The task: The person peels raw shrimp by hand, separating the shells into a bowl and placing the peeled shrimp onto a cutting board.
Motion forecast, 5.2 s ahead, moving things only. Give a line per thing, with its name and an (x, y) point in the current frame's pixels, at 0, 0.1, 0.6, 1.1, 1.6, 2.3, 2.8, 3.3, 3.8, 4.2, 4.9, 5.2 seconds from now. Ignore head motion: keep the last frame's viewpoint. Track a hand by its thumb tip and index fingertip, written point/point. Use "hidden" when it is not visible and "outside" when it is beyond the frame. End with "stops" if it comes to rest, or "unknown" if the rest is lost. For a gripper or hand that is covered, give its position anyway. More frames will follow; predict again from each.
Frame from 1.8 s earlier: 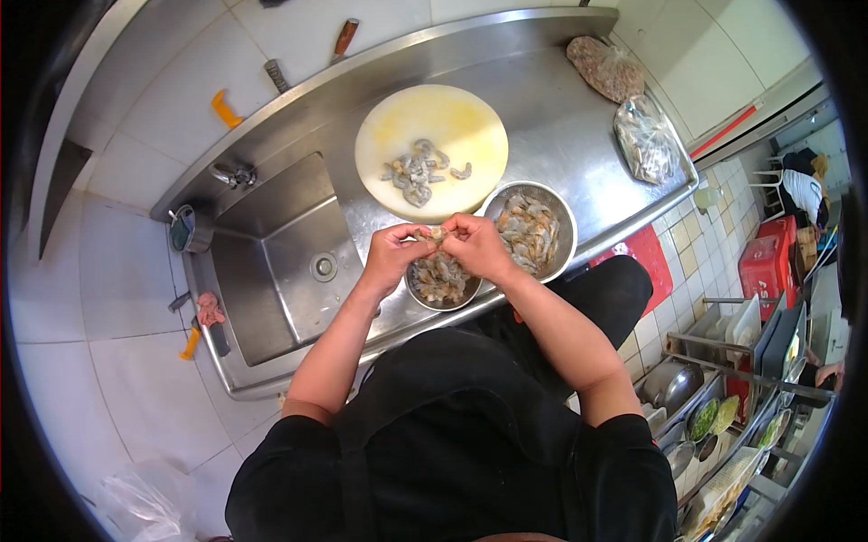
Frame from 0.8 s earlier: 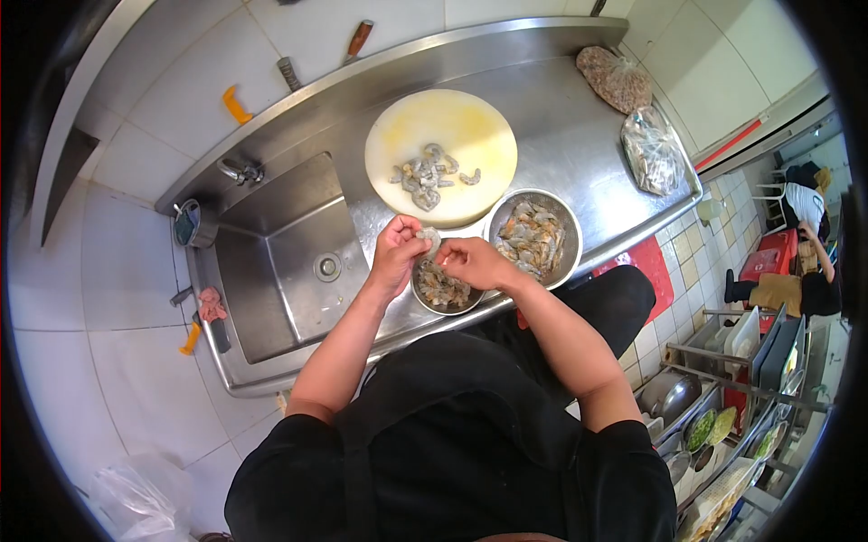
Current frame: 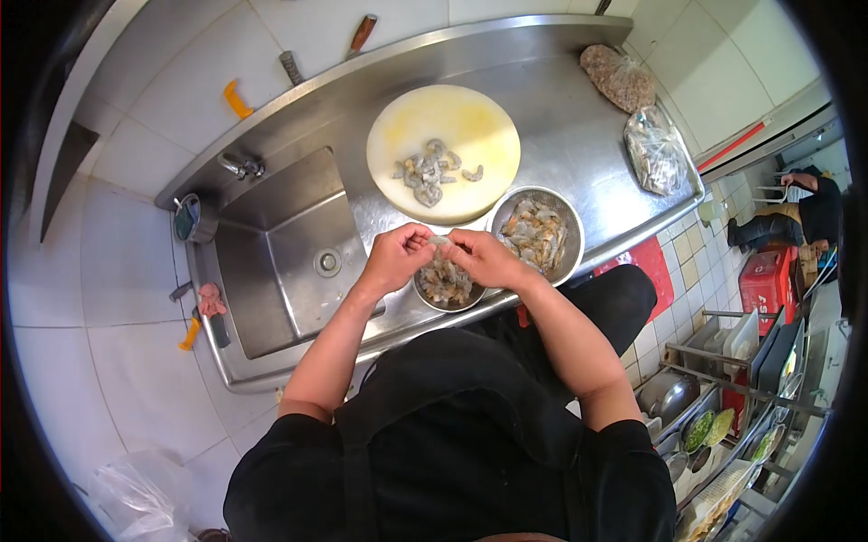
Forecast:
raw grey shrimp: (438, 241) (438, 241) (419, 228) (431, 243) (429, 253) (422, 247) (418, 249) (413, 243) (419, 244) (429, 232) stops
left hand: (433, 246)/(430, 236) (431, 241)/(427, 231) (414, 229)/(409, 221) (428, 242)/(420, 242) (436, 251)/(431, 253) (426, 244)/(432, 238) (428, 252)/(430, 240) (421, 248)/(430, 235) (431, 250)/(437, 244) (430, 234)/(430, 220) (425, 233)/(424, 221) (435, 234)/(437, 231)
right hand: (444, 247)/(448, 252) (446, 244)/(451, 255) (452, 248)/(463, 251) (439, 247)/(444, 240) (443, 253)/(446, 250) (446, 244)/(445, 243) (438, 251)/(441, 248) (435, 252)/(441, 242) (444, 245)/(450, 243) (442, 230)/(441, 231) (445, 242)/(444, 230) (441, 239)/(445, 230)

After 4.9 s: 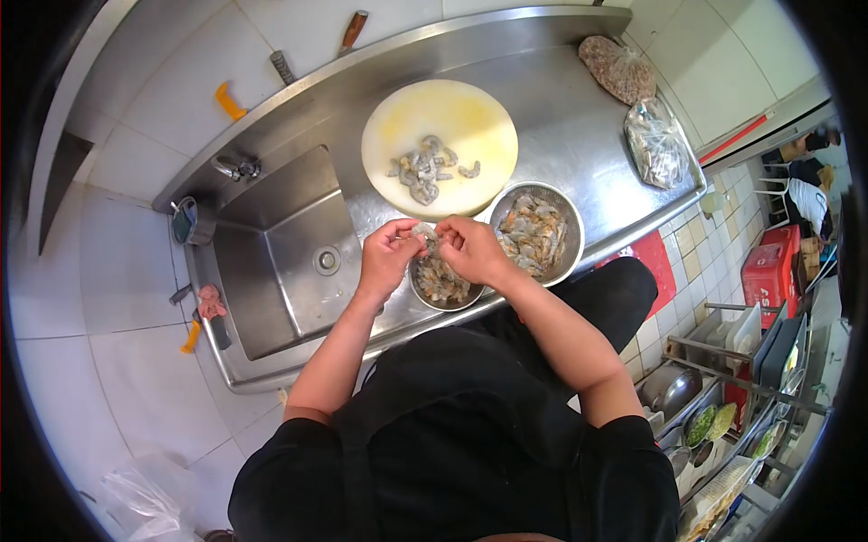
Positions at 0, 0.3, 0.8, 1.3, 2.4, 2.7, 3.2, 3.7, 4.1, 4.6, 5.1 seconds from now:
raw grey shrimp: (426, 234) (429, 237) (435, 231) (405, 230) (450, 143) stops
raw grey shrimp: hidden hidden hidden hidden (477, 231) (449, 252) (419, 249) (446, 243) (443, 238) (447, 244) (457, 245)
left hand: (421, 233)/(419, 221) (430, 234)/(432, 231) (423, 228)/(429, 221) (402, 215)/(402, 210) (474, 246)/(474, 237) (448, 264)/(447, 253) (411, 254)/(411, 245) (435, 250)/(436, 242) (438, 242)/(436, 231) (443, 247)/(442, 236) (450, 253)/(452, 239)
right hand: (441, 242)/(440, 230) (436, 239)/(441, 230) (453, 224)/(448, 223) (455, 270)/(445, 264) (481, 237)/(481, 246) (457, 250)/(457, 257) (460, 269)/(467, 266) (447, 247)/(450, 241) (449, 240)/(446, 233) (454, 235)/(452, 229) (458, 239)/(457, 235)

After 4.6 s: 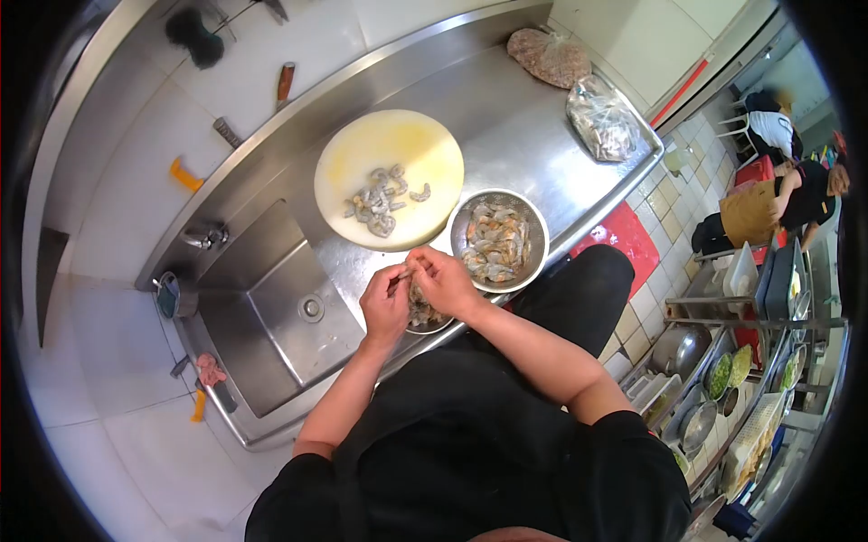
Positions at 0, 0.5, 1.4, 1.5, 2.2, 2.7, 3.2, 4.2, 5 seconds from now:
raw grey shrimp: (410, 271) (419, 270) (405, 270) (408, 268) (392, 268) (402, 294) (358, 266) (419, 262) (372, 261)
left hand: (406, 275)/(403, 265) (414, 279)/(412, 265) (398, 270)/(398, 256) (403, 273)/(398, 256) (386, 269)/(385, 255) (404, 294)/(405, 285) (363, 269)/(357, 261) (419, 261)/(422, 244) (375, 264)/(373, 254)
right hand: (414, 261)/(411, 255) (419, 263)/(417, 260) (412, 266)/(412, 266) (414, 265)/(414, 266) (421, 281)/(420, 276) (414, 304)/(418, 300) (420, 296)/(436, 294) (427, 250)/(427, 241) (421, 283)/(421, 281)

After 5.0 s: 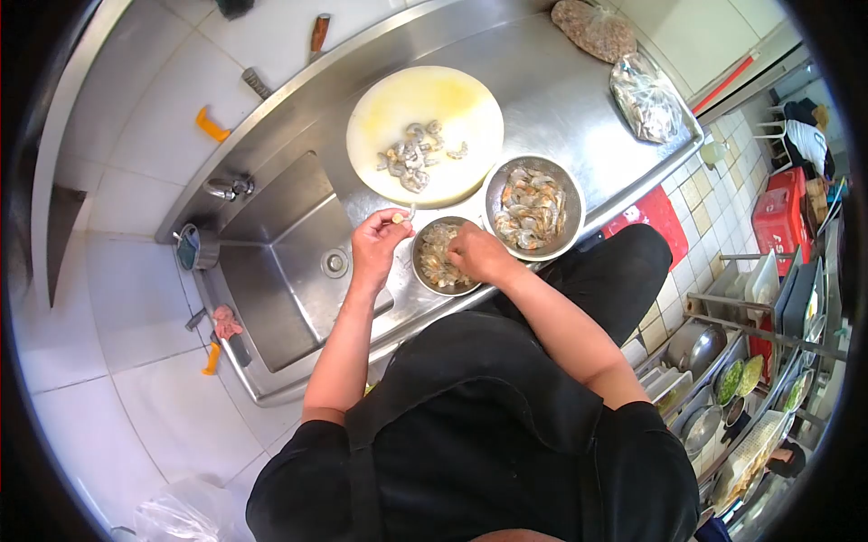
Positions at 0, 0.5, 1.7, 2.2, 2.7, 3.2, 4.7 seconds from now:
raw grey shrimp: (404, 215) (398, 154) hidden hidden hidden hidden hidden
raw grey shrimp: hidden (527, 237) (448, 236) (424, 231) (444, 254) (450, 267) (438, 249)
left hand: (407, 219)/(406, 209) (415, 156)/(391, 129) (442, 238)/(445, 229) (424, 232)/(422, 219) (441, 250)/(444, 237) (446, 270)/(448, 261) (432, 252)/(427, 241)
right hand: (453, 242)/(452, 241) (528, 236)/(540, 233) (464, 239)/(469, 243) (459, 260)/(459, 250) (452, 256)/(462, 251) (454, 267)/(459, 264) (450, 236)/(449, 240)

